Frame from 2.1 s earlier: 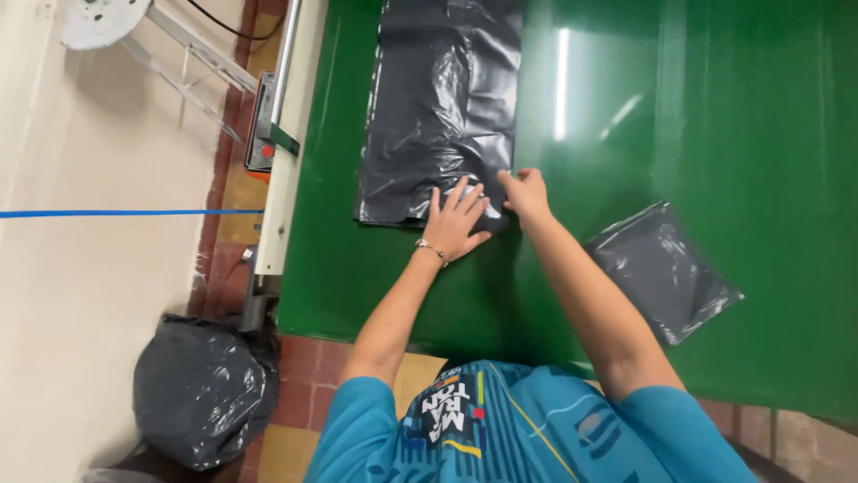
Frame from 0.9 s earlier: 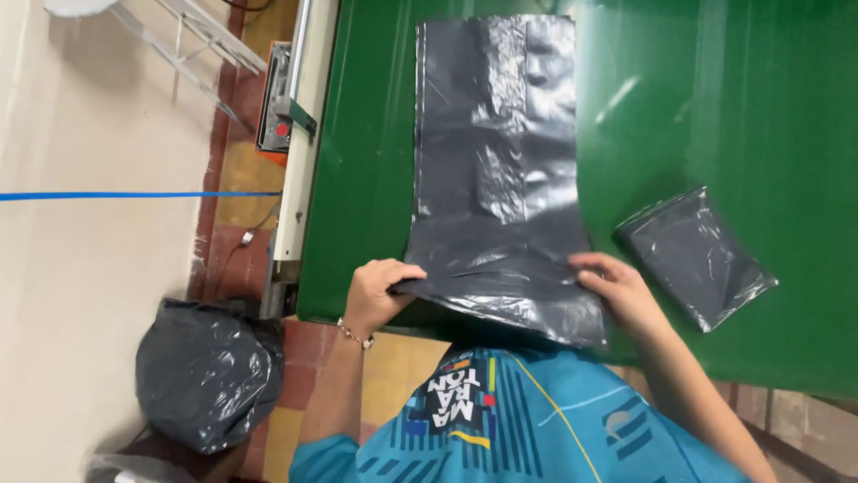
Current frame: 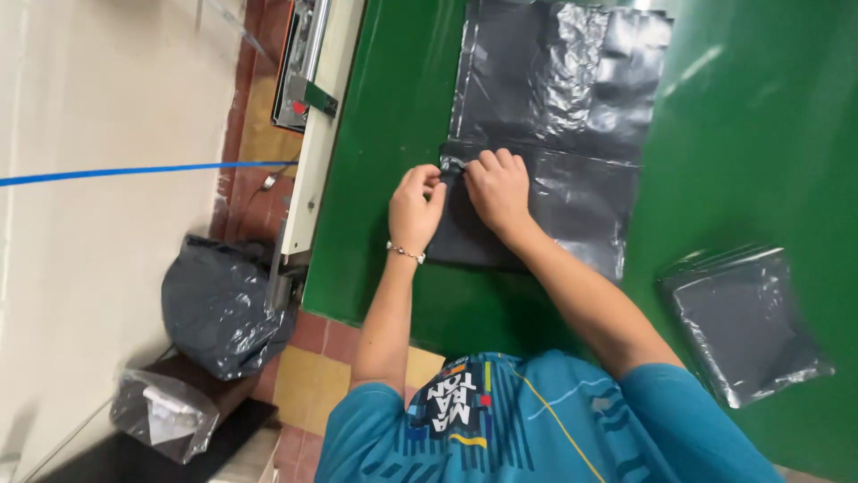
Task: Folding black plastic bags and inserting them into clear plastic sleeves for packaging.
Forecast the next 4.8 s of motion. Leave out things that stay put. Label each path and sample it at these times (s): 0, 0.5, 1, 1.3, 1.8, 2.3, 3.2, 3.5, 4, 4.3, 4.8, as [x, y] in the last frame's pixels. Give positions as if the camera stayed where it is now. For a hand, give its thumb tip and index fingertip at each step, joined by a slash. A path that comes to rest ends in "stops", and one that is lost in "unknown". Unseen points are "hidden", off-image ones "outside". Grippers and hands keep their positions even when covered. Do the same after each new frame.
left hand: [440, 187]/[438, 173] [454, 184]/[447, 178] [449, 180]/[437, 176] [466, 187]/[464, 183] [468, 184]/[467, 182] [474, 184]/[463, 202] [444, 130]/[477, 165] [439, 137]/[482, 159] [453, 153]/[461, 148] [527, 195]/[528, 190] [595, 232]/[598, 221]
right hand: [468, 178]/[473, 173] [473, 174]/[472, 176] [482, 177]/[483, 180] [481, 178]/[481, 180] [466, 187]/[476, 185] [473, 191]/[477, 189] [451, 250]/[453, 243] [451, 254]/[452, 239] [541, 235]/[536, 232] [615, 200]/[628, 190] [616, 202]/[620, 200]

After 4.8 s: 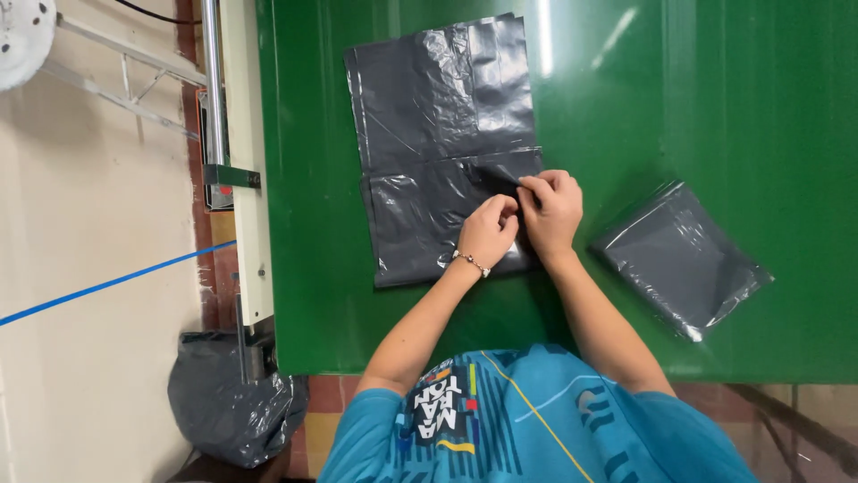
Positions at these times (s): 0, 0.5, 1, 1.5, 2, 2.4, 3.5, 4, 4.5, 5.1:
left hand: [515, 218]/[515, 207] [528, 223]/[517, 215] [524, 209]/[514, 211] [517, 218]/[513, 227] [525, 222]/[521, 225] [243, 206]/[211, 213] [269, 194]/[226, 190] [525, 284]/[527, 234] [520, 282]/[525, 236] [518, 279]/[526, 234]
right hand: [522, 187]/[524, 183] [535, 203]/[542, 181] [519, 199]/[531, 177] [531, 191]/[527, 160] [511, 187]/[529, 211] [533, 183]/[539, 194] [522, 190]/[519, 188] [525, 175]/[521, 184] [510, 186]/[503, 175] [531, 163]/[545, 175]

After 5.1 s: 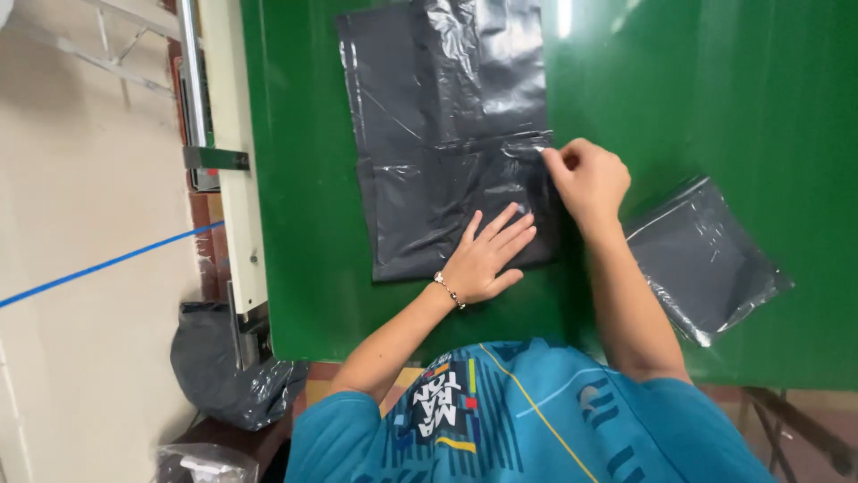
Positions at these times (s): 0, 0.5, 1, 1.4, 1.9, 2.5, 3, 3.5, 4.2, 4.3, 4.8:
black plastic bag: [453, 141] [448, 145] [470, 128] [472, 132] [466, 140] [454, 185] [459, 192] [464, 195] [461, 201] stops
left hand: [525, 279]/[536, 231] [362, 228]/[328, 193] [259, 176]/[222, 160] [250, 163]/[199, 136] [241, 167]/[184, 137] [414, 190]/[418, 177] [200, 206]/[170, 188] [256, 167]/[200, 141] [255, 162]/[203, 139] [257, 168]/[205, 137] [256, 171]/[221, 147]
right hand: [544, 152]/[559, 164] [506, 178]/[504, 150] [505, 43]/outside [510, 45]/outside [507, 34]/outside [526, 169]/[511, 173] [524, 226]/[510, 219] [543, 246]/[512, 220] [527, 248]/[508, 222] stops

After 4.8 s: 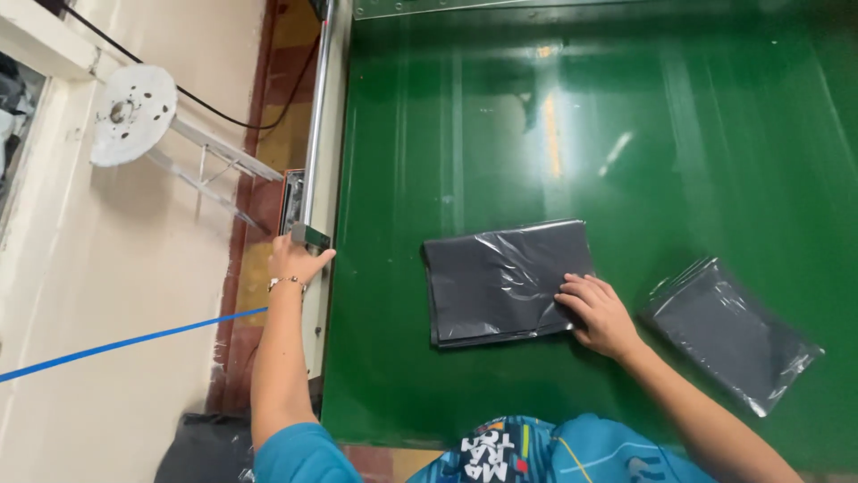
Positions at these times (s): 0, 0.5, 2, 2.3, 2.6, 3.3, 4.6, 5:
black plastic bag: [509, 283] [514, 283] [516, 292] [514, 326] [519, 315] [686, 379] [815, 408] outside
folded black plastic bag: [732, 335] [732, 335] [732, 335] [732, 335] [732, 335] [732, 335] [765, 425] hidden
left hand: [332, 253]/[305, 235] [332, 253]/[294, 227] [478, 359]/[473, 359] [481, 292]/[498, 334] [484, 295]/[469, 290] [630, 312]/[635, 310] [792, 381]/[797, 350] outside
right hand: [574, 324]/[557, 297] [577, 326]/[557, 297] [492, 367]/[484, 336] [536, 381]/[528, 360] [555, 338]/[548, 336] [725, 406]/[726, 391] [814, 439]/outside outside

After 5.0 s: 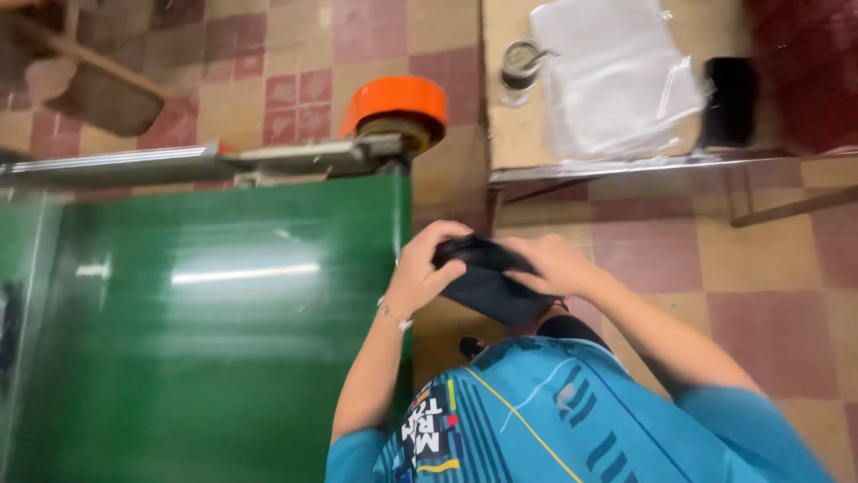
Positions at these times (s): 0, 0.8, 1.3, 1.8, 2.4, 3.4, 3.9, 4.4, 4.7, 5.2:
black plastic bag: [493, 279] [688, 194] [627, 181] [345, 304] [387, 321] [387, 308] [380, 302] [384, 273] [367, 266] [376, 281]
clear plastic sleeve: [614, 74] [598, 65] [587, 151] [271, 324] [289, 325] [287, 330] [306, 324] [268, 340] [273, 335] [268, 341]
left hand: [471, 264]/[466, 230] [637, 96]/[630, 100] [658, 236]/[658, 190] [362, 345]/[362, 343] [335, 344]/[324, 353] [324, 336]/[321, 345] [289, 349]/[270, 357] [329, 330]/[309, 335] [329, 331]/[329, 335] [349, 330]/[321, 330]
right hand: [507, 274]/[494, 244] [709, 194]/[704, 176] [648, 187]/[647, 176] [364, 299]/[360, 289] [391, 313]/[391, 303] [394, 300]/[392, 290] [382, 297]/[383, 283] [390, 268]/[390, 255] [373, 262]/[373, 251] [380, 275]/[379, 265]

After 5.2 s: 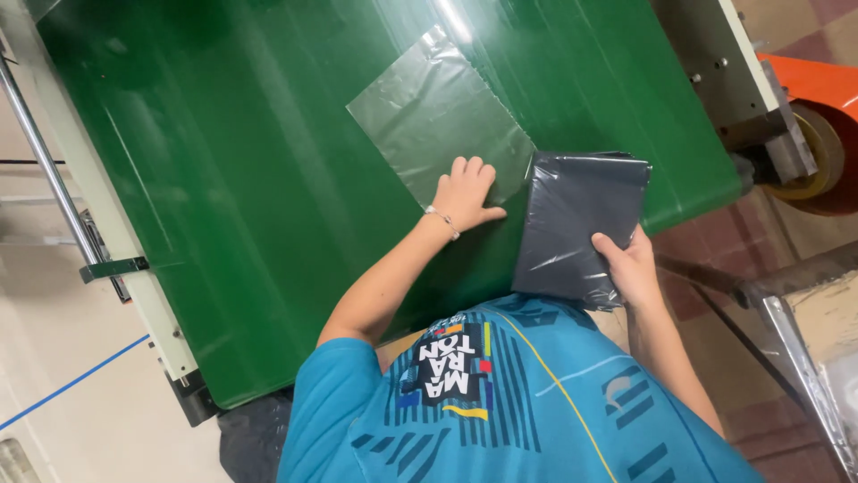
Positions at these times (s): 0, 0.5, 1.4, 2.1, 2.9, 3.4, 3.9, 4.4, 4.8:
black plastic bag: [582, 228] [605, 195] [545, 234] [563, 230] [528, 233] [505, 230] [493, 233] [454, 285] [411, 309]
clear plastic sleeve: [440, 123] [431, 114] [392, 243] [272, 89] [365, 180] [377, 192] [371, 194] [363, 181] [354, 188]
left hand: [502, 215]/[487, 183] [466, 154]/[467, 158] [362, 226]/[360, 237] [159, 108]/[163, 115] [389, 237]/[380, 225] [363, 242]/[363, 247] [380, 259]/[375, 239] [379, 230]/[376, 228] [373, 233]/[370, 234]
right hand: [593, 232]/[603, 223] [619, 204]/[631, 190] [563, 235]/[571, 225] [581, 239]/[586, 218] [548, 237]/[555, 225] [522, 233]/[527, 220] [508, 235]/[511, 219] [465, 290]/[473, 277] [418, 323]/[431, 303]

